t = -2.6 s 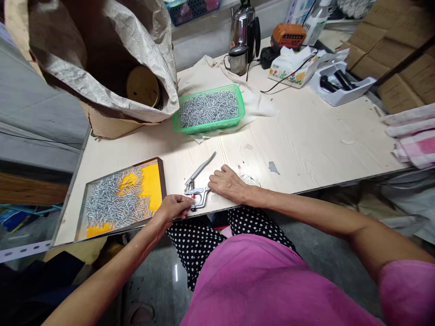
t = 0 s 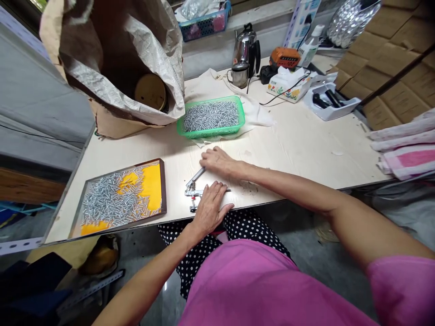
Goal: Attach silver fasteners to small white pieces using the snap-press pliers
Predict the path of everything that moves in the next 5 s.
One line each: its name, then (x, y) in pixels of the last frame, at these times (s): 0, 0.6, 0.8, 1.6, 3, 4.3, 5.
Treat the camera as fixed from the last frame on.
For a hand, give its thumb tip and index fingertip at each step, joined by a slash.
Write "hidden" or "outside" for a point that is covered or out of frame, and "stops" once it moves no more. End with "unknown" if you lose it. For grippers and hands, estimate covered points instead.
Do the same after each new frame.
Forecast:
silver snap-press pliers: (196, 189) (202, 172) (202, 187) (200, 186) (201, 189) (214, 180) (201, 186)
left hand: (231, 204)/(229, 186) (234, 206)/(233, 189) (180, 181)/(186, 177) (133, 180)/(137, 184) (202, 204)/(193, 206) (215, 185)/(214, 177) (234, 202)/(233, 184)
right hand: (204, 166)/(204, 168) (172, 190)/(173, 192) (184, 126)/(182, 128) (213, 189)/(214, 190) (213, 194)/(209, 180) (220, 184)/(222, 177) (217, 166)/(216, 165)

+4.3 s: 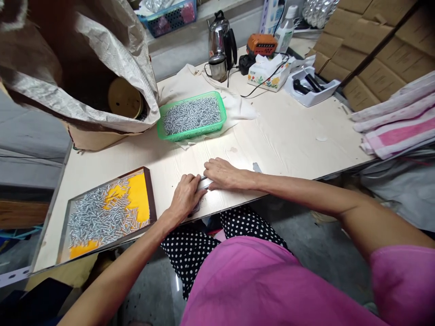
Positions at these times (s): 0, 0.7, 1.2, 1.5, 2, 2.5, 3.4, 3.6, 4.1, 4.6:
silver snap-press pliers: (203, 184) (189, 192) (191, 182) (188, 183) (185, 193) (189, 191) (190, 192) (190, 194) (190, 194) (200, 188)
left hand: (204, 188)/(203, 180) (224, 204)/(221, 186) (227, 205)/(221, 190) (228, 207)/(224, 191) (125, 188)/(128, 191) (156, 193)/(159, 194) (186, 204)/(185, 210) (189, 206)/(185, 213) (187, 206)/(183, 216) (205, 193)/(204, 175)
right hand: (209, 187)/(210, 179) (204, 169)/(203, 167) (184, 205)/(187, 205) (176, 214)/(181, 213) (164, 109)/(156, 101) (201, 193)/(204, 193) (202, 194)/(198, 186) (204, 199)/(193, 172) (202, 196)/(200, 176) (213, 194)/(207, 176)

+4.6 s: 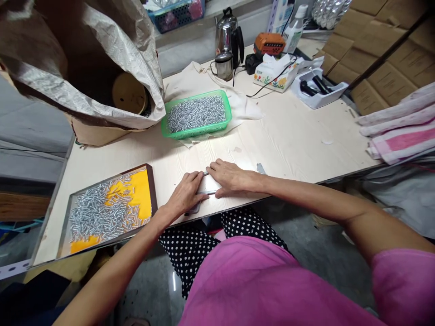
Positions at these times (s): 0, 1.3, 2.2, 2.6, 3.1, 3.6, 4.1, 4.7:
silver snap-press pliers: (203, 187) (194, 182) (190, 182) (192, 182) (191, 189) stops
left hand: (207, 193)/(207, 175) (230, 217)/(227, 206) (132, 191)/(137, 193) (152, 196)/(153, 197) (182, 196)/(180, 204) (192, 201)/(178, 208) (192, 200)/(180, 208) (193, 199)/(182, 208)
right hand: (215, 194)/(210, 175) (188, 203)/(190, 205) (173, 202)/(175, 203) (171, 191)/(171, 193) (192, 163)/(192, 159) (209, 185)/(209, 190) (209, 188)/(209, 189) (209, 188)/(197, 167)

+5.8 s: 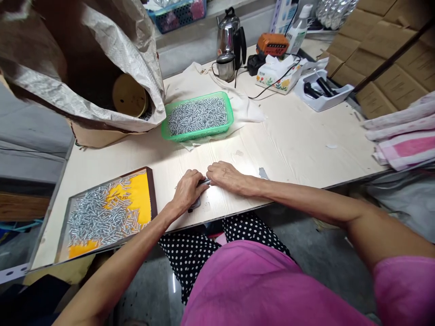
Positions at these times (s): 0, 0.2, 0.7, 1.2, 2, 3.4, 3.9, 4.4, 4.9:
silver snap-press pliers: (204, 184) (205, 183) (193, 185) (191, 181) (182, 190) (197, 191) (197, 191) (196, 191) (202, 190)
left hand: (207, 185)/(205, 183) (206, 184)/(205, 180) (227, 206)/(226, 190) (230, 213)/(226, 204) (138, 179)/(144, 180) (195, 205)/(188, 210) (198, 206)/(187, 214) (198, 207)/(187, 214) (203, 200)/(200, 183)
right hand: (208, 182)/(211, 181) (210, 183)/(211, 177) (209, 160)/(209, 161) (178, 198)/(182, 199) (177, 125)/(173, 120) (211, 190)/(209, 192) (212, 190)/(210, 193) (208, 196)/(199, 174) (210, 198)/(204, 180)

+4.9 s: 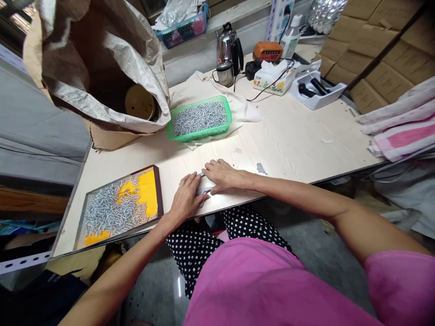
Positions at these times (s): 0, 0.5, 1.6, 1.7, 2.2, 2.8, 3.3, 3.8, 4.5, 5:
silver snap-press pliers: (203, 185) (209, 180) (198, 179) (198, 179) (193, 182) (193, 189) stops
left hand: (205, 194)/(202, 178) (211, 187)/(212, 174) (231, 206)/(227, 192) (231, 206)/(228, 192) (204, 200)/(206, 187) (137, 193)/(139, 197) (174, 196)/(173, 197) (191, 199)/(188, 206) (196, 203)/(186, 207) (192, 198)/(185, 208)
right hand: (211, 192)/(205, 176) (216, 188)/(216, 177) (189, 195)/(190, 196) (186, 199)/(190, 199) (172, 153)/(171, 156) (202, 180)/(199, 181) (209, 188)/(210, 191) (207, 187)/(208, 192) (211, 193)/(200, 168) (209, 188)/(201, 175)

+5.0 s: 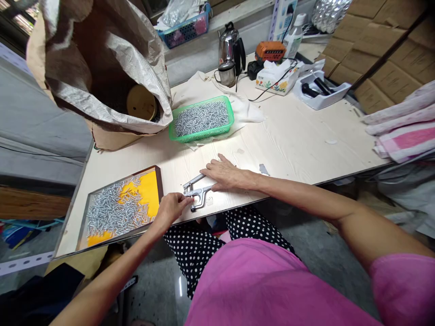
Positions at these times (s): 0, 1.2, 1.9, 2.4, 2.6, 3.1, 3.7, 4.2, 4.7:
silver snap-press pliers: (198, 187) (209, 176) (195, 189) (196, 179) (199, 186) stops
left hand: (195, 198)/(187, 208) (213, 183)/(210, 172) (232, 200)/(229, 188) (232, 203)/(231, 193) (196, 192)/(199, 186) (137, 193)/(137, 198) (188, 194)/(186, 194) (195, 197)/(190, 202) (197, 199)/(188, 207)
right hand: (211, 188)/(203, 175) (215, 182)/(214, 170) (197, 185)/(195, 185) (177, 201)/(179, 202) (171, 147)/(166, 150) (202, 189)/(202, 186) (212, 186)/(212, 189) (210, 187)/(212, 191) (210, 194)/(204, 174)

